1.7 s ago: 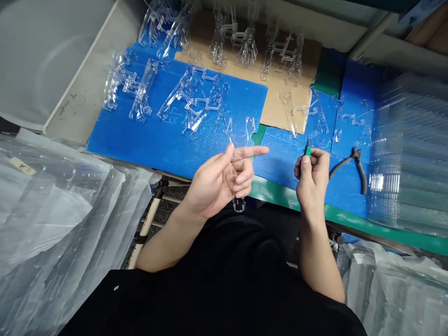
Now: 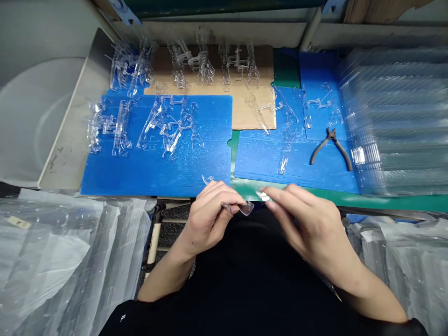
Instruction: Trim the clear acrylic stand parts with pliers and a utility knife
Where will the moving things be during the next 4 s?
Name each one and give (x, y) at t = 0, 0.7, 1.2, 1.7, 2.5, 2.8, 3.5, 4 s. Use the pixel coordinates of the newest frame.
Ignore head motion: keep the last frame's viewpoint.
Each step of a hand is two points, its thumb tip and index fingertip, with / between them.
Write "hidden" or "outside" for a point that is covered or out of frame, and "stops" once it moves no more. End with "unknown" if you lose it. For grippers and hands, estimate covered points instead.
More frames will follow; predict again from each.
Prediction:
green utility knife: (266, 197) (271, 194) (260, 212) (262, 210) (263, 212) (267, 195) (294, 207) (285, 206)
clear acrylic stand leg: (231, 203) (234, 203) (242, 208) (243, 207) (243, 208) (244, 216) (249, 215) (250, 215)
left hand: (238, 205)/(246, 207) (236, 206)/(245, 213) (243, 210)/(248, 224) (242, 209)/(248, 221) (241, 210)/(248, 222) (244, 212)/(251, 224) stops
right hand: (271, 203)/(261, 192) (270, 203)/(262, 190) (264, 217)/(255, 205) (272, 220)/(252, 201) (269, 224)/(253, 204) (270, 210)/(258, 195) (265, 213)/(269, 221) (260, 212)/(263, 211)

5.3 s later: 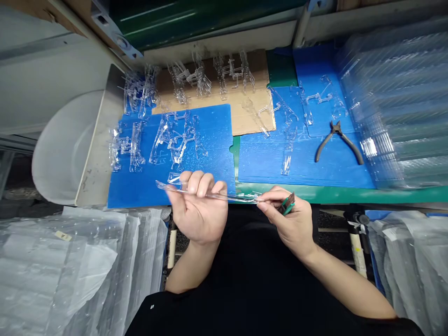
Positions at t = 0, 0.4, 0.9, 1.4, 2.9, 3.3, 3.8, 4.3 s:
green utility knife: (287, 204) (295, 208) (278, 216) (277, 217) (339, 247) (356, 254) (331, 219) (333, 223)
clear acrylic stand leg: (209, 194) (222, 197) (234, 204) (234, 206) (277, 225) (278, 221) (285, 226) (283, 213)
left hand: (166, 181)/(194, 183) (260, 209)/(254, 197) (253, 213)/(253, 209) (258, 214)/(252, 210) (285, 238)/(275, 225) (288, 235)/(276, 221) (288, 235)/(281, 227) (282, 216)/(279, 218)
right hand: (257, 203)/(255, 202) (265, 204)/(264, 204) (279, 222)/(275, 217) (279, 223)/(276, 219) (293, 235)/(296, 238) (310, 227)/(310, 238) (296, 225)/(296, 234) (292, 216)/(291, 215)

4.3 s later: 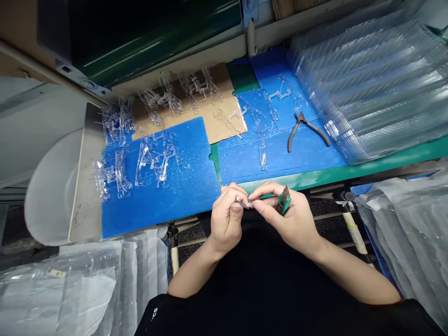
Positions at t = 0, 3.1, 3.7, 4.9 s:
green utility knife: (283, 202) (370, 204) (240, 200) (246, 185)
clear acrylic stand leg: (263, 153) (254, 176) (225, 205) (233, 212)
left hand: (239, 205)/(246, 209) (271, 177)/(272, 174) (216, 210)/(222, 205) (218, 214)/(228, 215)
right hand: (248, 203)/(251, 203) (382, 209)/(361, 214) (242, 206)/(232, 201) (248, 194)/(239, 187)

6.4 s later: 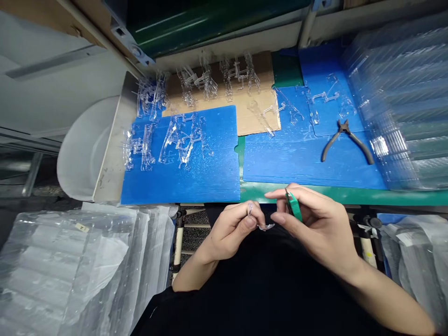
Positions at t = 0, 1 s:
green utility knife: (293, 204) (282, 169)
clear acrylic stand leg: (258, 219) (258, 207)
left hand: (254, 219)/(263, 229) (259, 185)/(266, 174)
right hand: (270, 209)/(266, 196) (257, 172)/(264, 172)

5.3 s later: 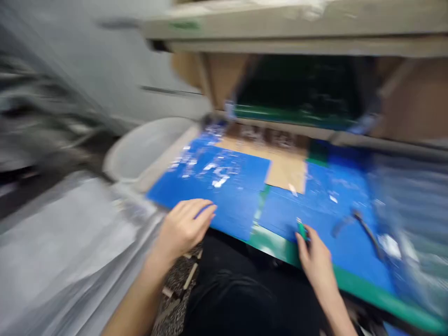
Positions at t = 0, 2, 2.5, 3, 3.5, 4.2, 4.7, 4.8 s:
green utility knife: (302, 231) (319, 210) stops
dark-handled cutting pliers: (358, 227) (375, 244) (283, 240) (276, 231) (279, 233) (316, 251) (332, 267) (337, 263)
clear acrylic stand leg: hidden (302, 122) (265, 210) (265, 215) (268, 219) (272, 211) (275, 200) (275, 200)
clear acrylic stand leg: hidden (336, 137) (308, 212) (308, 221) (310, 226) (311, 224) (314, 220) (309, 205)
clear plastic sprue runner: hidden (322, 129) (285, 212) (286, 218) (288, 222) (295, 221) (320, 212) (326, 210)
left hand: (211, 214)/(220, 209) (308, 114)/(301, 133) (270, 196)/(262, 207) (269, 202)/(262, 213) (273, 206)/(264, 217) (284, 200)/(272, 201) (316, 221)/(320, 216) (324, 213)/(316, 208)
right hand: (300, 233)/(303, 226) (369, 256)/(374, 252) (272, 260)/(270, 259) (268, 254)/(267, 256) (270, 257)/(269, 261) (292, 263)/(291, 274) (302, 278)/(299, 287) (305, 271)/(302, 276)

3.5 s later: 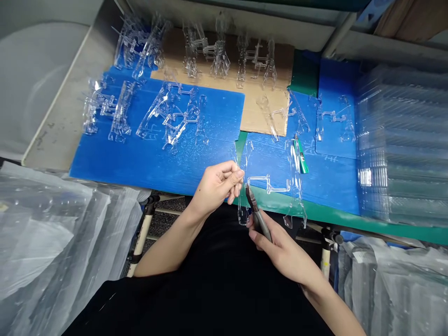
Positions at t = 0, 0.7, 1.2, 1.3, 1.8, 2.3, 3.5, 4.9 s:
dark-handled cutting pliers: (257, 214) (290, 214) (302, 226) (308, 221) (292, 210) (292, 204) (306, 203) (339, 158)
clear acrylic stand leg: (244, 183) (250, 167) (251, 157) stops
clear acrylic stand leg: (295, 182) (292, 174) (297, 170) (292, 154) (272, 184) (272, 183) (274, 172) hidden
clear plastic sprue runner: (269, 184) (276, 175) (305, 160) (312, 157) (296, 181) (295, 182) hidden hidden
left hand: (246, 169)/(237, 185) (262, 153)/(247, 157) (300, 172)/(306, 167) (311, 162)/(303, 158) (289, 187)/(270, 189) (288, 186)/(272, 188) (291, 184)/(274, 185) unknown
right hand: (249, 229)/(249, 230) (274, 222)/(273, 228) (285, 234)/(281, 239) (288, 227)/(284, 229) (275, 218)/(274, 219) (277, 215)/(276, 216) (293, 209)/(291, 216) (331, 160)/(350, 160)

